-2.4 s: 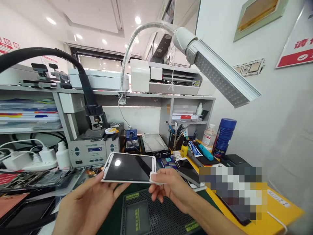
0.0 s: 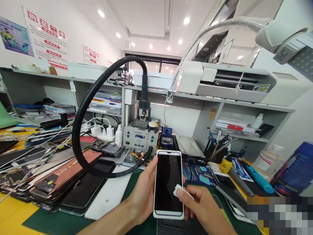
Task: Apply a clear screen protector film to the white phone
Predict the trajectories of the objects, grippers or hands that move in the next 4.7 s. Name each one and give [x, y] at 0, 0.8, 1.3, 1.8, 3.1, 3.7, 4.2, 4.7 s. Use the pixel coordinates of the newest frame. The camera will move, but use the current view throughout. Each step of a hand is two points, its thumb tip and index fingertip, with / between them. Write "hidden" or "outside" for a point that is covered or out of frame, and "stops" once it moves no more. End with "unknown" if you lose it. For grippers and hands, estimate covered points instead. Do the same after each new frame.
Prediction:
white smartphone: [169, 184] [176, 205] [176, 208] [179, 217] [176, 191] [169, 185] [166, 179] [164, 182]
small white cleaning wipe: [179, 191] [194, 177] [195, 179] [187, 179] [167, 205] [166, 207] [165, 210] [174, 208]
left hand: [160, 157]/[179, 164] [170, 171]/[196, 195] [174, 175]/[201, 201] [179, 185]/[197, 216] [170, 169]/[188, 177] [160, 163]/[181, 173] [157, 162]/[175, 169] [156, 159]/[175, 167]
right hand: [176, 189]/[185, 211] [191, 173]/[189, 184] [193, 174]/[200, 189] [188, 175]/[193, 191] [165, 210]/[169, 180] unknown

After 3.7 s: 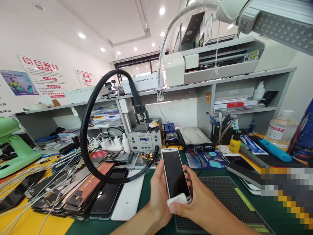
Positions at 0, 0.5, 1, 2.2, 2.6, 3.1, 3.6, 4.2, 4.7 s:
white smartphone: [176, 178] [172, 172] [171, 175] [182, 188] [184, 190] [185, 192] [186, 195] [192, 197] [192, 196]
small white cleaning wipe: [178, 197] [177, 200] [185, 196] [191, 164] [195, 162] [194, 165] [196, 166] [195, 168] [192, 166]
left hand: [164, 159]/[185, 164] [160, 159]/[179, 161] [159, 157]/[179, 160] [171, 162]/[202, 185] [174, 165]/[203, 191] [175, 166]/[204, 200] [177, 168]/[206, 188] [181, 171]/[209, 196] [177, 167]/[210, 189]

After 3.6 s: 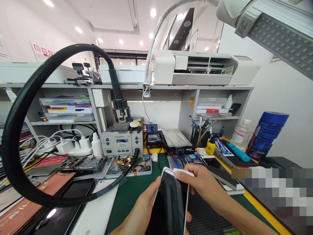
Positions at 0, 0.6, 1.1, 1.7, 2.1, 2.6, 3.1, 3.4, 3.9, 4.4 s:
white smartphone: [170, 209] [175, 210] [176, 210] [165, 198] [162, 192] [154, 184] [152, 183] [150, 185] [153, 189] [160, 198]
small white cleaning wipe: [180, 172] [180, 175] [176, 172] [167, 195] [161, 217] [158, 214] [165, 207] [172, 205] [169, 193] [174, 174]
left hand: [160, 175]/[191, 197] [165, 179]/[194, 206] [161, 174]/[194, 198] [152, 165]/[179, 171] [153, 166]/[175, 172] [142, 162]/[162, 166] [136, 162]/[162, 167] [137, 160]/[164, 168] [143, 162]/[167, 173] [150, 165]/[179, 185]
right hand: [175, 171]/[189, 182] [173, 173]/[189, 185] [170, 171]/[179, 181] [158, 199]/[162, 174] [155, 225]/[160, 175] [153, 225]/[159, 191] [155, 212]/[162, 214] [162, 208]/[169, 226] [163, 195]/[174, 210] [172, 173]/[172, 172]

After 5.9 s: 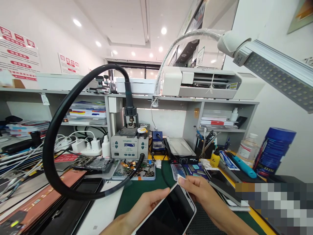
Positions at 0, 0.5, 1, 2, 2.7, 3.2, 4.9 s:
white smartphone: [166, 216] [170, 215] [170, 210] [156, 190] [152, 188] [159, 201] [171, 215]
small white cleaning wipe: [180, 178] [177, 186] [170, 205] [161, 220] [172, 207] [175, 188] [184, 175]
left hand: [168, 187]/[183, 204] [168, 180]/[190, 215] [166, 179]/[182, 209] [146, 168]/[166, 173] [142, 162]/[161, 174] [153, 168]/[168, 178] [171, 184]/[188, 224]
right hand: [179, 178]/[188, 194] [173, 185]/[173, 181] [163, 209]/[174, 173] [154, 227]/[158, 210] [165, 209]/[167, 225] [171, 186]/[182, 202] [180, 173]/[180, 184]

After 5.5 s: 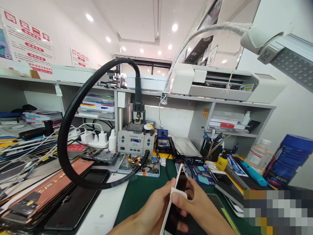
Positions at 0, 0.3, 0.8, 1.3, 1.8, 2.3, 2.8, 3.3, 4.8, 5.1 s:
white smartphone: [176, 204] [173, 194] [167, 188] [164, 188] [167, 195] [172, 202] [174, 209] [184, 216] [172, 191] [169, 186]
small white cleaning wipe: [179, 193] [170, 218] [170, 216] [180, 215] [183, 201] [194, 181] [196, 185] hidden [170, 220] [171, 216]
left hand: [174, 176]/[191, 197] [166, 170]/[179, 189] [159, 166]/[179, 181] [158, 164]/[177, 180] [162, 166]/[179, 180] [164, 170]/[191, 211] [166, 175]/[196, 207] [176, 178]/[200, 203] [165, 168]/[187, 177] [162, 166]/[177, 169]
right hand: [171, 195]/[173, 180] [166, 229]/[166, 182] [163, 224]/[170, 175] [178, 221]/[171, 177] [177, 194]/[180, 196] [190, 174]/[186, 176] [190, 176]/[199, 190] unknown

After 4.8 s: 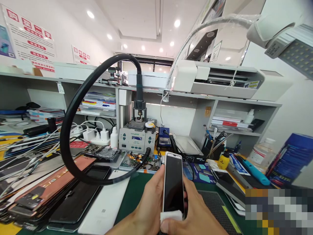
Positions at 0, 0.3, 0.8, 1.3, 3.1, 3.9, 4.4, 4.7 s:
white smartphone: [174, 188] [170, 183] [166, 181] [169, 187] [178, 208] [173, 189] [168, 182] [165, 179]
small white cleaning wipe: [171, 216] [172, 212] [185, 208] [187, 208] hidden [170, 216] [169, 213] [180, 209]
left hand: [166, 165]/[188, 174] [163, 163]/[178, 167] [157, 160]/[175, 171] [162, 163]/[178, 172] [179, 179]/[193, 208] [169, 169]/[178, 179] [160, 164]/[179, 174] [158, 160]/[178, 172]
right hand: [165, 224]/[172, 174] [166, 217]/[169, 190] [178, 208]/[179, 204] [180, 199]/[178, 200] unknown

